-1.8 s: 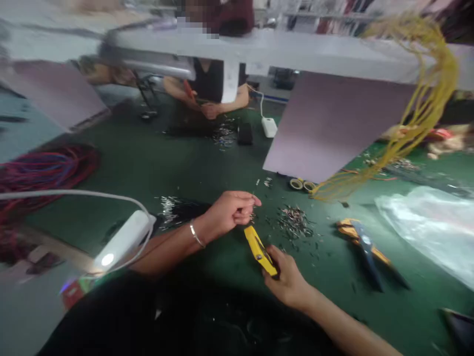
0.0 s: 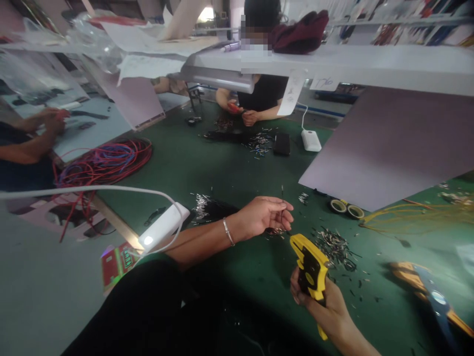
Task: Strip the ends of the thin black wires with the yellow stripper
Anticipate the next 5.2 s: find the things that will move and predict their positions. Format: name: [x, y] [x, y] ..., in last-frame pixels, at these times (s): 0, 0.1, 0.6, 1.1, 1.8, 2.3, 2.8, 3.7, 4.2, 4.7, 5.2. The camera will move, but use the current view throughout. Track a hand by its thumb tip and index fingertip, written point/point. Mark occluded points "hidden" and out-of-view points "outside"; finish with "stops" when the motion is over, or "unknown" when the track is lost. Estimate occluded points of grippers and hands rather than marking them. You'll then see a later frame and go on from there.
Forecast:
yellow and black wire stripper: [312, 272] [313, 273] [312, 273] [320, 264] [332, 252] [331, 252] [333, 255] [327, 250] [323, 246] stops
thin black wire: [283, 203] [283, 203] [281, 200] [279, 194] [284, 195] [296, 211] [300, 218] [304, 219] stops
left hand: [287, 207]/[291, 210] [286, 207]/[291, 209] [284, 204]/[289, 206] [283, 197]/[289, 199] [291, 199]/[295, 200] [304, 217]/[308, 220] [307, 224]/[310, 228] [312, 225]/[315, 227] [311, 227]/[313, 226] [311, 227]/[313, 227] [309, 223]/[311, 223]
right hand: [294, 291]/[297, 290] [294, 291]/[297, 288] [296, 293]/[295, 285] [302, 290]/[300, 275] [315, 278]/[309, 255] [315, 278]/[309, 254] [311, 273]/[310, 262] [312, 268]/[316, 259] [316, 271]/[320, 263] stops

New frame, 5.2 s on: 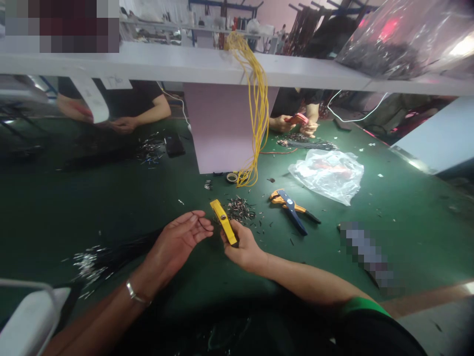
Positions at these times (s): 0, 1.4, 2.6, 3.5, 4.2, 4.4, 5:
thin black wire: [195, 215] [193, 215] [178, 212] [191, 219] stops
left hand: [199, 217]/[203, 215] [197, 217]/[201, 214] [185, 212]/[190, 212] [196, 219]/[200, 219] [198, 221]/[203, 220] stops

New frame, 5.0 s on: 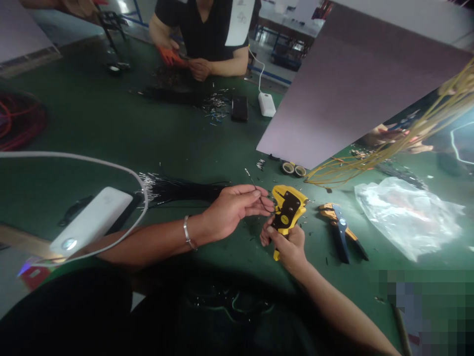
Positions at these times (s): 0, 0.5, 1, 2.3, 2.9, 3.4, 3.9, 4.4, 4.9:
yellow and black wire stripper: [286, 215] [286, 213] [279, 215] [283, 215] [286, 214] [286, 213] [283, 208] [250, 233] [269, 242]
thin black wire: [258, 190] [260, 188] [260, 191] [242, 170] [240, 168] [244, 170] [235, 157] [238, 160] [257, 187]
left hand: [263, 192]/[269, 196] [264, 191]/[271, 194] [264, 196]/[270, 201] [246, 170]/[250, 173] [245, 167]/[248, 168] [249, 172]/[251, 170] [238, 156]/[241, 154] [242, 161]/[244, 157] [261, 188]/[265, 187]
right hand: [268, 226]/[272, 226] [266, 225]/[270, 224] [261, 229]/[266, 227] [263, 231]/[265, 221] [267, 233]/[263, 219] [265, 233]/[262, 219] [267, 222]/[268, 212] [254, 230]/[255, 229] [270, 229]/[261, 225]

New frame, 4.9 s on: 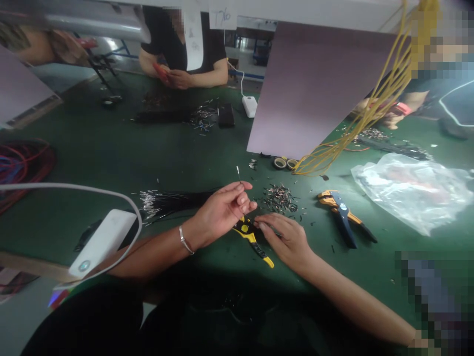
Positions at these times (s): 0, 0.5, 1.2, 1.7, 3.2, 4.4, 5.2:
thin black wire: [242, 188] [243, 189] [255, 202] [260, 214] [242, 189] [233, 222] [251, 208]
left hand: [247, 188]/[250, 187] [248, 189]/[252, 190] [259, 206]/[265, 211] [267, 225]/[269, 228] [244, 188]/[249, 188] [239, 238]/[244, 240] [258, 217]/[260, 220]
right hand: [263, 225]/[253, 223] [259, 226]/[250, 225] [266, 227]/[263, 237] [265, 233]/[270, 249] [261, 228]/[257, 230] [256, 234]/[253, 245] [255, 232]/[261, 240]

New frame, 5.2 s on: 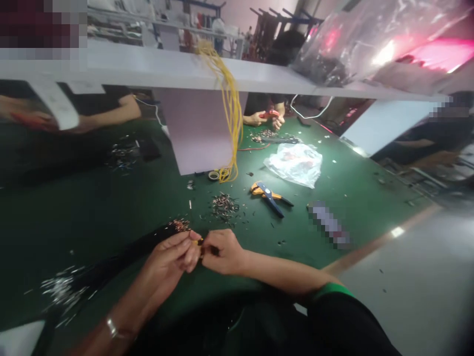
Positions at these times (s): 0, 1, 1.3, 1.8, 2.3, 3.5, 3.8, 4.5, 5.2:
yellow and black wire stripper: [201, 246] [201, 246] [201, 246] [201, 246] [201, 246] [212, 245] [212, 227] [218, 221] [217, 222]
thin black wire: [192, 232] [194, 240] [193, 236] [195, 240] [164, 228] [153, 218] [152, 217] [173, 213] [165, 213]
right hand: [206, 252]/[212, 256] [196, 258]/[210, 258] [206, 257]/[212, 265] [204, 258]/[204, 272] [217, 224]/[213, 225] [218, 250]/[215, 242] [224, 232]/[211, 232] [226, 244]/[211, 225] [224, 250]/[209, 230]

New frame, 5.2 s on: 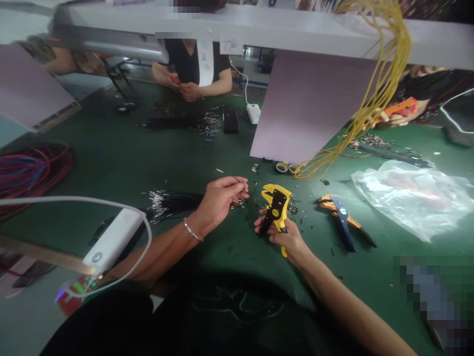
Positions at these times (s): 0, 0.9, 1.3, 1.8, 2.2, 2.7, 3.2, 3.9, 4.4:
thin black wire: [236, 180] [245, 193] [248, 196] [249, 198] [248, 198] [249, 199] [249, 199] [247, 196] [241, 188]
left hand: [246, 186]/[247, 183] [253, 200]/[255, 196] [254, 202]/[255, 200] [254, 205]/[256, 201] [254, 204]/[257, 202] [254, 204]/[257, 202] [255, 205]/[256, 203] [253, 202]/[254, 200] [249, 195]/[249, 192]
right hand: [271, 239]/[263, 214] [270, 238]/[261, 216] [271, 239]/[261, 220] [264, 234]/[261, 222] [261, 228]/[261, 223] [260, 225]/[260, 224] [260, 225]/[262, 229] [263, 224]/[265, 229] [269, 226]/[267, 218]

